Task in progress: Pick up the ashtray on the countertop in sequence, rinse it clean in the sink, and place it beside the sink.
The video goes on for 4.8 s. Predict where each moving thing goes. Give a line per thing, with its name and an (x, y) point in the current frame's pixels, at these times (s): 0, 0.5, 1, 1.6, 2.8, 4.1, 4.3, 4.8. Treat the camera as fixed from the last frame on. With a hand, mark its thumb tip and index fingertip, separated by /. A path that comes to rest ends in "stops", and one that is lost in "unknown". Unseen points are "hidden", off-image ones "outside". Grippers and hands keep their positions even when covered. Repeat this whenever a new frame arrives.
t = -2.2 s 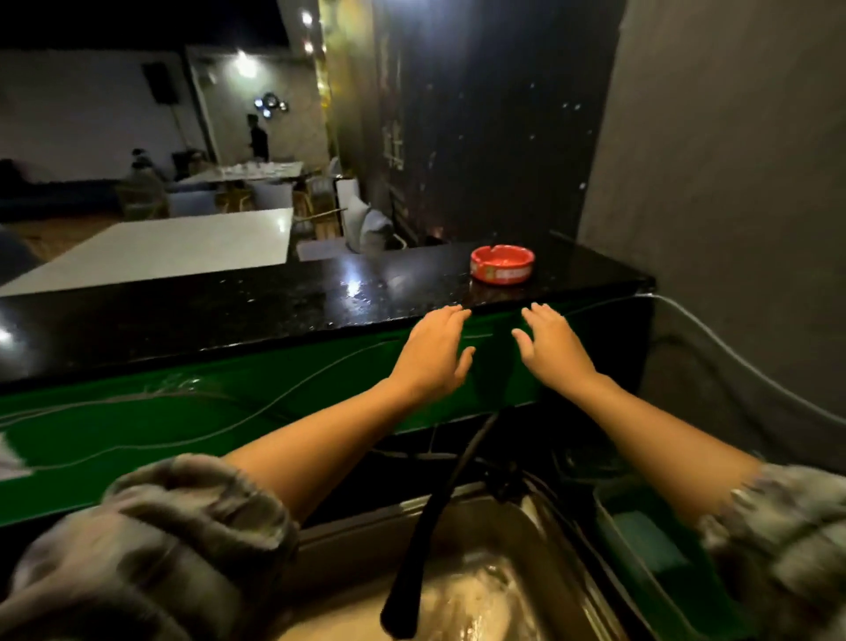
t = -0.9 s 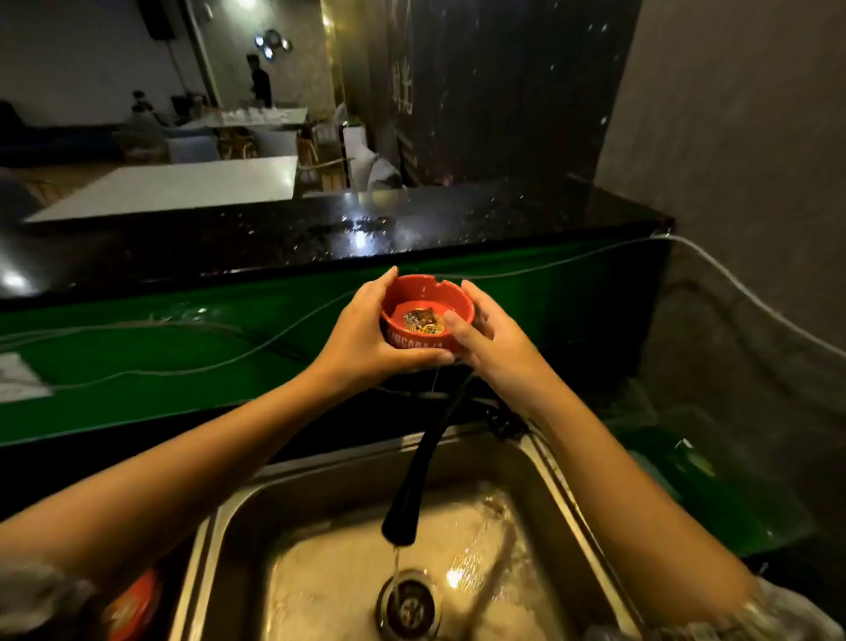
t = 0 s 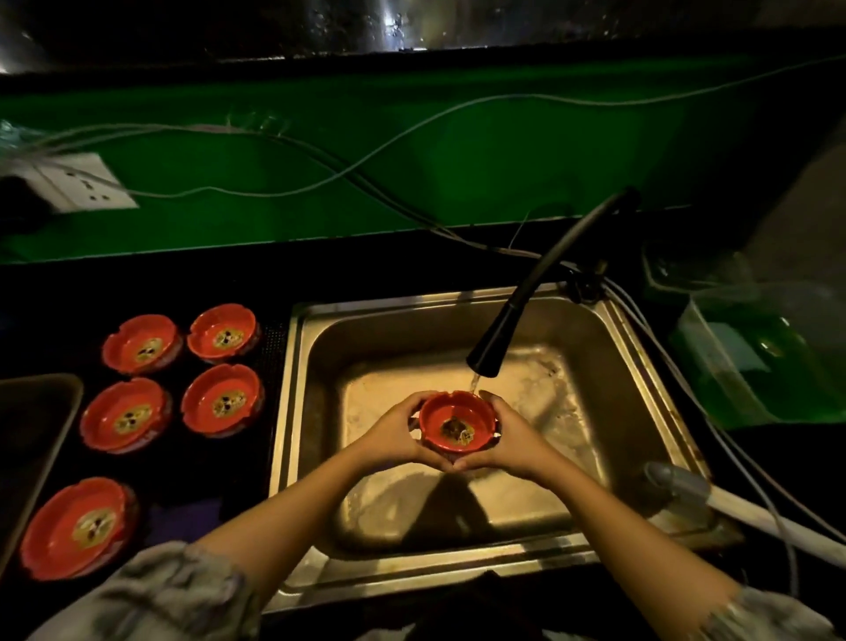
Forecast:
red round ashtray: (457, 423) (483, 393) (442, 409) (481, 398) (456, 395) (469, 417) stops
left hand: (452, 472)/(443, 400) (485, 434)/(464, 365) (441, 454)/(428, 379) (488, 442)/(466, 371) (458, 434)/(438, 364) (465, 427)/(455, 431) (462, 398)/(471, 431) (486, 460)/(456, 404)
right hand: (451, 471)/(470, 396) (479, 437)/(492, 368) (439, 458)/(447, 392) (480, 441)/(488, 370) (455, 441)/(468, 377) (482, 439)/(474, 405) (481, 419)/(478, 407) (481, 401)/(473, 404)

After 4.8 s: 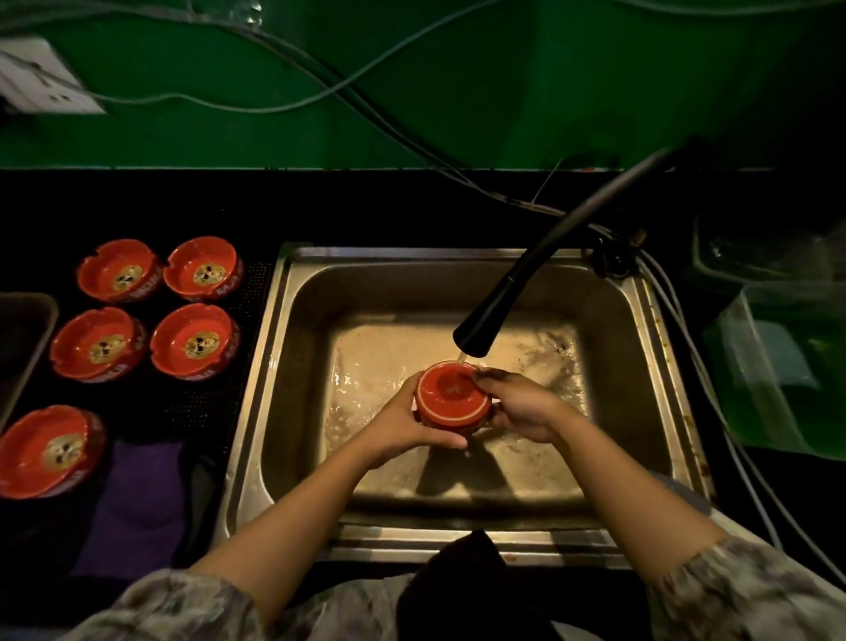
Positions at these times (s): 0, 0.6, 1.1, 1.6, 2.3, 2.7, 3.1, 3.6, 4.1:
red round ashtray: (453, 397) (457, 386) (448, 383) (450, 377) (455, 389) (415, 422) (387, 390) (384, 375) (376, 389)
black faucet handle: (615, 256) (615, 256) (615, 256) (615, 256) (615, 256) (615, 256) (615, 256) (594, 237) (616, 248)
left hand: (462, 443)/(442, 376) (457, 433)/(445, 356) (458, 429)/(434, 364) (451, 422)/(437, 343) (460, 440)/(443, 358) (411, 406)/(403, 388) (381, 380)/(366, 352) (374, 366)/(356, 347) (357, 382)/(349, 374)
right hand: (469, 378)/(462, 377) (457, 441)/(478, 356) (467, 426)/(456, 357) (447, 425)/(474, 347) (449, 436)/(471, 353) (419, 481)/(437, 395) (515, 354)/(531, 329) (564, 246)/(586, 230) (597, 249)/(605, 239)

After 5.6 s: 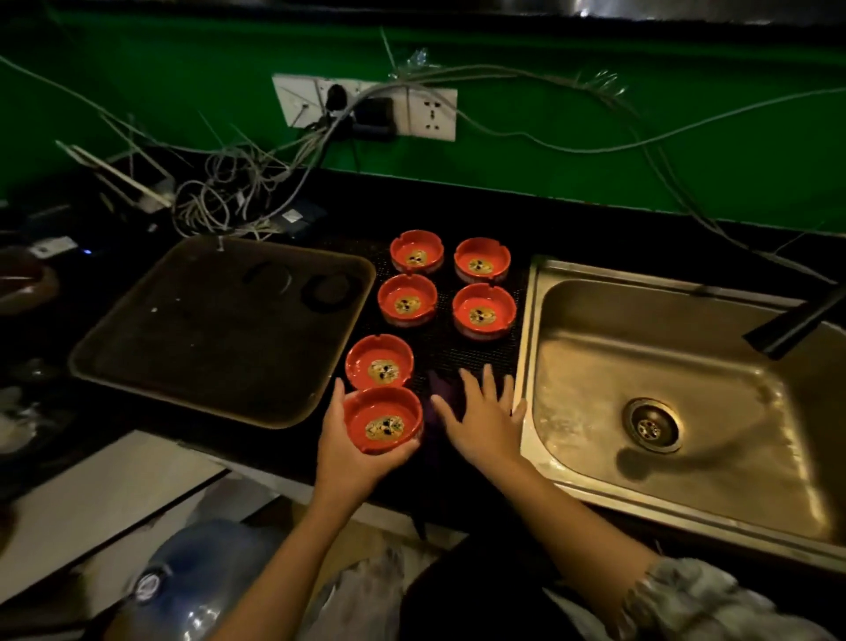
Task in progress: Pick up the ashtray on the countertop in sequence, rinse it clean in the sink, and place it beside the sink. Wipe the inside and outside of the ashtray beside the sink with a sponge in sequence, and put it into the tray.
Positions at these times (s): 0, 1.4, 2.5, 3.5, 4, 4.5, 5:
red round ashtray: (383, 420) (453, 440) (457, 434) (456, 421) (458, 426) (459, 420) (466, 416)
purple sponge cloth: (456, 400) (451, 433) (464, 431) (456, 416) (452, 424) (450, 411) (454, 416)
left hand: (421, 448)/(349, 373) (481, 473)/(415, 407) (484, 467)/(424, 401) (486, 452)/(434, 393) (499, 469)/(424, 397) (480, 457)/(447, 379) (501, 439)/(436, 395)
right hand: (435, 397)/(464, 370) (456, 459)/(447, 438) (483, 439)/(465, 440) (474, 423)/(453, 423) (466, 435)/(441, 428) (474, 425)/(448, 414) (467, 426)/(448, 417)

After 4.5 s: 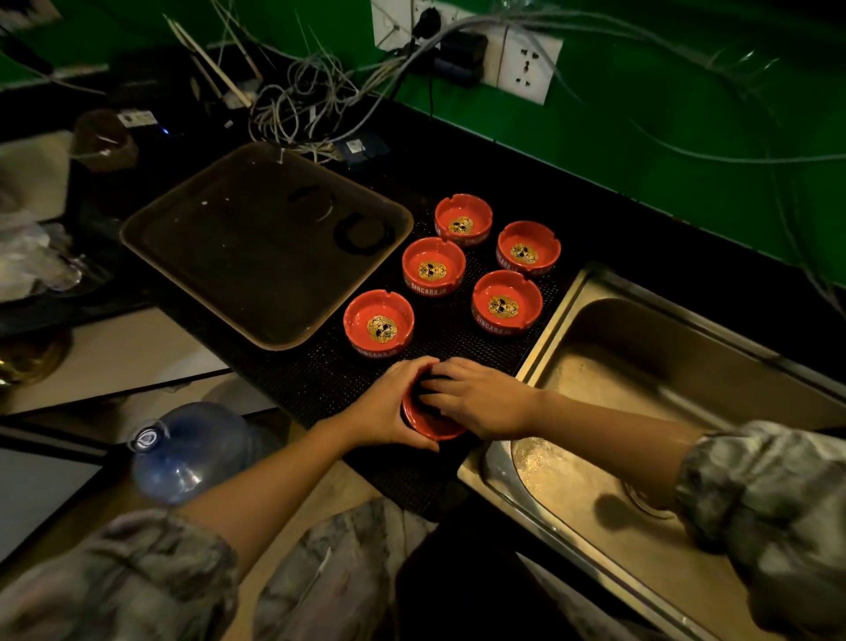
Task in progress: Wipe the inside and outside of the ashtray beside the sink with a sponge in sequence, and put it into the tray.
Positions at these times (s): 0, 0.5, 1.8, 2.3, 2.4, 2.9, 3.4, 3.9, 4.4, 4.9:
red round ashtray: (432, 403) (439, 402) (433, 398) (417, 401) (419, 401) (425, 403) (424, 402) (430, 401) (453, 374) (403, 420)
purple sponge cloth: (426, 391) (428, 397) (430, 396) (419, 402) (413, 394) (422, 398) (423, 395) (452, 376) (496, 390) (481, 380)
left hand: (438, 446)/(436, 359) (463, 438)/(419, 370) (461, 435)/(415, 367) (438, 448)/(396, 362) (450, 441)/(396, 369) (435, 447)/(417, 358) (442, 442)/(410, 368) (445, 446)/(412, 356) (477, 410)/(447, 336) (423, 471)/(374, 371)
right hand: (444, 414)/(424, 393) (437, 412)/(423, 396) (446, 409)/(431, 404) (440, 420)/(422, 408) (422, 414)/(410, 399) (440, 413)/(428, 405) (437, 406)/(429, 404) (457, 374)/(440, 369) (478, 394)/(483, 367) (473, 378)/(469, 351)

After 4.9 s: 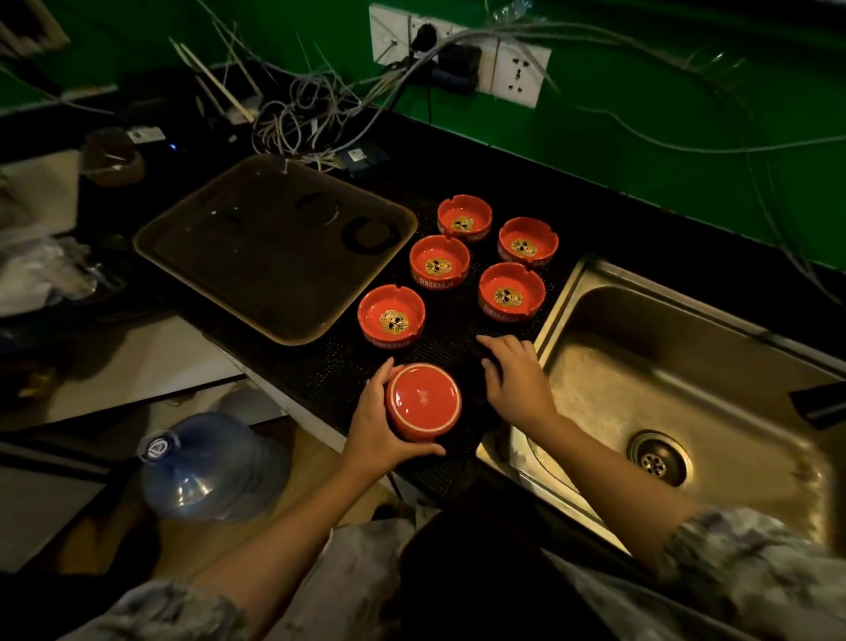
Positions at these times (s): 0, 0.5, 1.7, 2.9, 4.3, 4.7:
red round ashtray: (423, 402) (423, 401) (420, 406) (426, 398) (368, 224) (369, 220)
purple sponge cloth: (493, 363) (410, 397) (420, 381) (428, 416) (467, 337) (458, 341)
left hand: (446, 448)/(392, 358) (438, 435)/(401, 375) (439, 436)/(396, 374) (439, 438)/(397, 373) (377, 241)/(366, 193) (397, 246)/(377, 201)
right hand: (486, 361)/(481, 337) (414, 416)/(401, 400) (418, 399)/(412, 377) (437, 429)/(428, 423) (440, 339)/(471, 321) (445, 341)/(467, 331)

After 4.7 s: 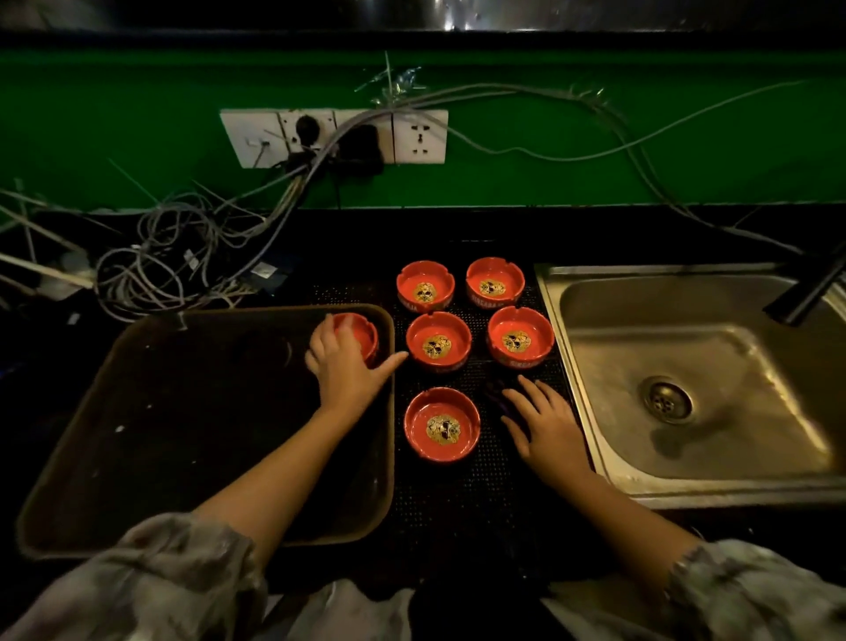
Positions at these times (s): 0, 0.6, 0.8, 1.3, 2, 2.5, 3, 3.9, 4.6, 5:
red round ashtray: (442, 426) (476, 439) (502, 452) (485, 451) (487, 450) (484, 453) (490, 449) (487, 456) (478, 453) (484, 448)
purple sponge cloth: (513, 410) (531, 410) (523, 445) (490, 446) (481, 442) (482, 455) (482, 451) (492, 461) (474, 453) (489, 453)
left hand: (405, 353)/(347, 315) (517, 472)/(437, 389) (558, 488)/(462, 408) (527, 489)/(449, 436) (527, 485)/(455, 430) (524, 481)/(450, 432) (523, 491)/(469, 409) (527, 501)/(461, 419) (509, 492)/(463, 410) (529, 479)/(454, 423)
right hand: (505, 418)/(509, 394) (532, 416)/(526, 396) (529, 444)/(515, 426) (504, 452)/(499, 440) (488, 450)/(476, 434) (489, 468)/(474, 445) (489, 460)/(476, 446) (507, 477)/(481, 462) (490, 479)/(462, 446) (509, 458)/(479, 452)

